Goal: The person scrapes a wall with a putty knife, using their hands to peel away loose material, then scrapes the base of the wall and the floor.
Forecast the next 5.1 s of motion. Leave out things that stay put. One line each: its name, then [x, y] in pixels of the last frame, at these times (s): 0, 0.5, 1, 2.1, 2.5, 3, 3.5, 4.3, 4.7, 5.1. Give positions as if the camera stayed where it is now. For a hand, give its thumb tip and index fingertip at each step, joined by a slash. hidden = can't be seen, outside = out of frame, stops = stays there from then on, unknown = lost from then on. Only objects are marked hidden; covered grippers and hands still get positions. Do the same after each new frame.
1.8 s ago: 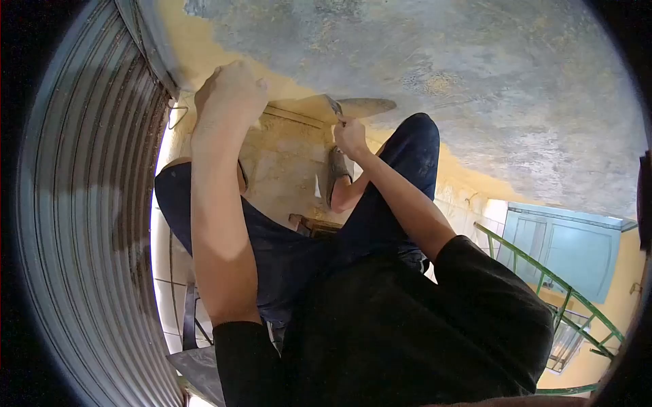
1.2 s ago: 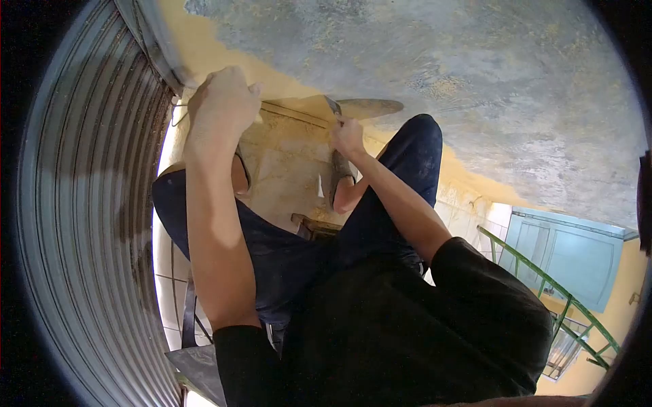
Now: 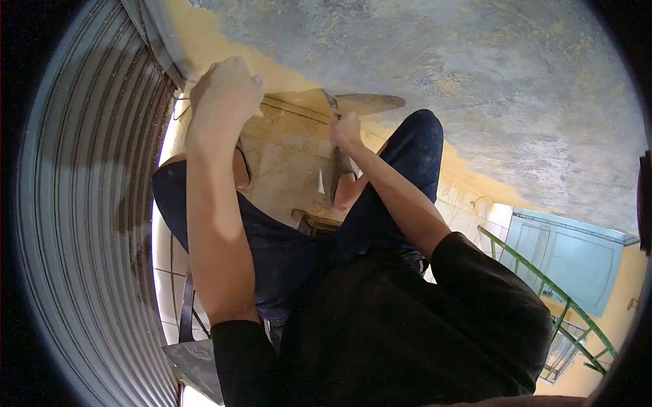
metal putty knife: [333, 104] [327, 103] [335, 102] [322, 100] [325, 99] [320, 100] [323, 96] [313, 96] stops
left hand: [257, 74]/[235, 76] [260, 75]/[237, 77] [262, 80]/[240, 82] [257, 76]/[241, 79] [257, 81]/[235, 83] [256, 77]/[233, 80] [254, 73]/[235, 74] [251, 68]/[232, 69] [244, 71]/[231, 75] [248, 74]/[227, 77]
right hand: [333, 119]/[331, 110] [332, 111]/[331, 109] [333, 116]/[330, 111] [326, 111]/[324, 108] [327, 110]/[327, 112] [325, 107]/[324, 107] [324, 111]/[322, 103] [318, 109]/[317, 108] stops

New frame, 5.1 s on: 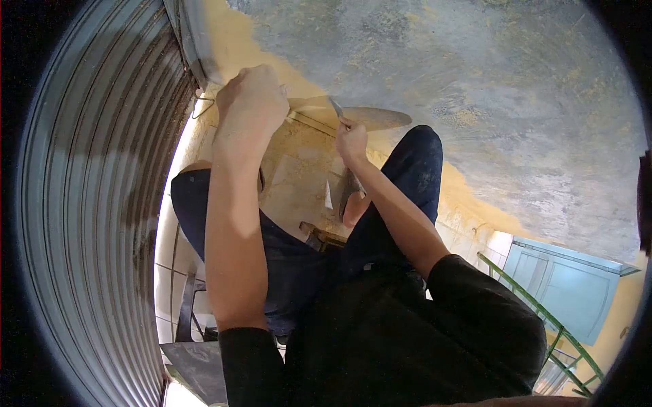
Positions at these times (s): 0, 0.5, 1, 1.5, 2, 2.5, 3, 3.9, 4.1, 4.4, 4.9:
metal putty knife: [338, 111] [331, 110] [332, 111] [340, 108] [329, 110] [333, 111] [334, 109] [331, 107] [328, 108] [323, 107] [332, 106]
left hand: [286, 88]/[264, 87] [274, 84]/[258, 87] [276, 80]/[259, 83] [284, 86]/[267, 85] [278, 81]/[262, 82] [276, 82]/[260, 81] [276, 83]/[260, 81] [274, 83]/[256, 83] [267, 77]/[249, 79] stops

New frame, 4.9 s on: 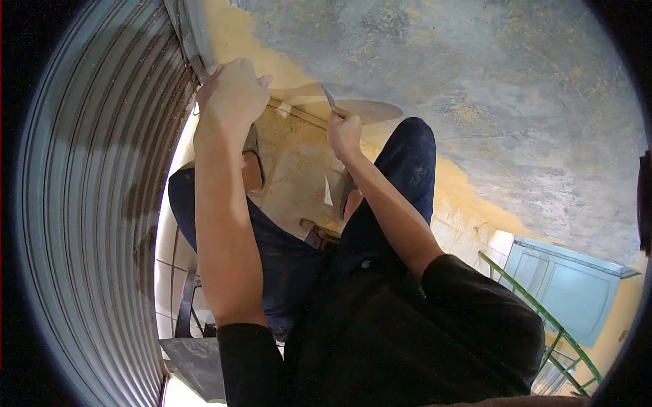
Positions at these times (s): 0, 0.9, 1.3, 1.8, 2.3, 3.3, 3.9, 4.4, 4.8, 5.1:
metal putty knife: [332, 103] [325, 95] [315, 93] [321, 93] [310, 92] stops
left hand: [263, 77]/[244, 76] [259, 75]/[241, 78] [249, 68]/[234, 69] [250, 73]/[233, 75] [253, 72]/[236, 70] [249, 79]/[232, 80] [252, 82]/[236, 83] [245, 80]/[228, 75] [247, 80]/[229, 81] [243, 82]/[227, 82]
right hand: [332, 111]/[330, 113] [325, 111]/[323, 117] [321, 102]/[320, 105] [321, 103]/[320, 101] [315, 104]/[312, 102] [315, 105]/[310, 106] [313, 107]/[309, 109] [314, 106]/[311, 114] [311, 106]/[308, 113] [313, 105]/[307, 111]

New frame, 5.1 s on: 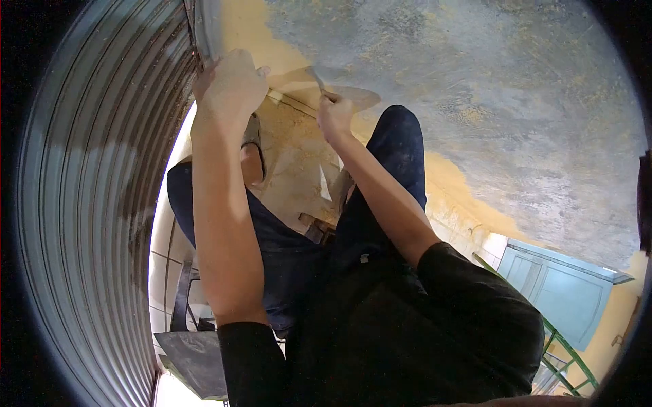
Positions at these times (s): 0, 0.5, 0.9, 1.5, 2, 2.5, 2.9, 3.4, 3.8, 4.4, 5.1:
metal putty knife: [321, 85] [313, 83] [319, 82] [330, 130] [363, 147] [378, 132] [380, 129] [372, 124] [366, 125] [361, 124] [385, 129]
left hand: [261, 67]/[242, 67] [264, 64]/[244, 60] [265, 69]/[246, 67] [269, 72]/[246, 78] [317, 86]/[298, 75] [353, 104]/[335, 92] [349, 109]/[330, 102] [341, 108]/[322, 100] [330, 107]/[320, 103] [334, 105]/[321, 101] [340, 110]/[325, 101]
right hand: [322, 97]/[316, 103] [320, 91]/[317, 94] [320, 90]/[314, 93] [338, 134]/[344, 139] [370, 159]/[370, 164] [382, 148]/[380, 144] [382, 144]/[378, 137] [376, 137]/[373, 134] [364, 142]/[363, 136] [364, 136]/[363, 129] [382, 145]/[382, 139]

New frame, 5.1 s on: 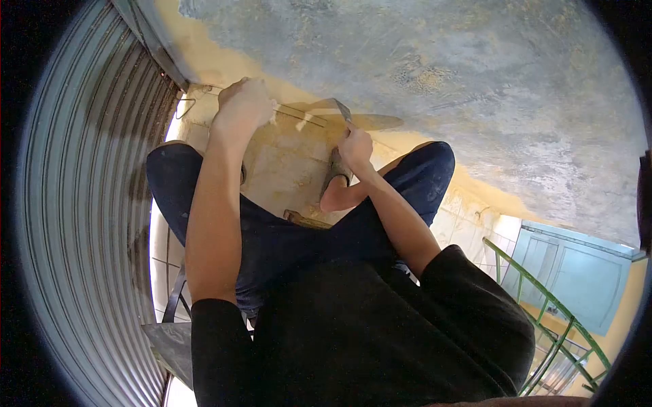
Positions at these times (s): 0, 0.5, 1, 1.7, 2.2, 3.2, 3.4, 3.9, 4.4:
metal putty knife: [345, 114] [344, 117] [357, 126] [378, 135] [384, 132] [382, 126] [385, 126] [385, 124] [376, 123]
left hand: [269, 103]/[257, 97] [276, 101]/[257, 94] [295, 104]/[276, 96] [374, 129]/[359, 129] [380, 127]/[379, 131] [384, 125]/[370, 122] [386, 123]/[374, 118] [379, 119]/[374, 124] [371, 118]/[365, 116]
right hand: [344, 131]/[345, 124] [347, 131]/[347, 124] [360, 136]/[360, 137] [382, 150]/[383, 159] [387, 144]/[383, 149] [386, 137]/[383, 144] [391, 139]/[388, 144] [389, 137]/[384, 142] [383, 138]/[373, 145]

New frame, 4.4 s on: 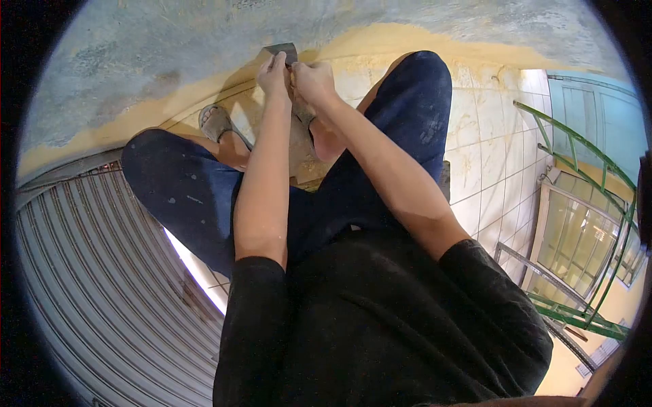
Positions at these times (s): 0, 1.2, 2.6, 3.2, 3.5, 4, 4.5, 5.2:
metal putty knife: [286, 54] [283, 55] [283, 61] [280, 63] [280, 63] [287, 79] [282, 82] [306, 79]
left hand: [282, 51]/[278, 52] [278, 51]/[281, 57] [276, 58]/[277, 62] [276, 60]/[276, 64] [274, 61]/[273, 63] [285, 83]/[286, 93] [279, 86]/[284, 92] [297, 80]/[308, 87]
right hand: [298, 66]/[293, 81] [293, 68]/[289, 81] [290, 70]/[286, 82] [290, 70]/[287, 82] [292, 68]/[289, 80] [287, 95]/[287, 112] [294, 96]/[292, 105] [317, 92]/[316, 103]

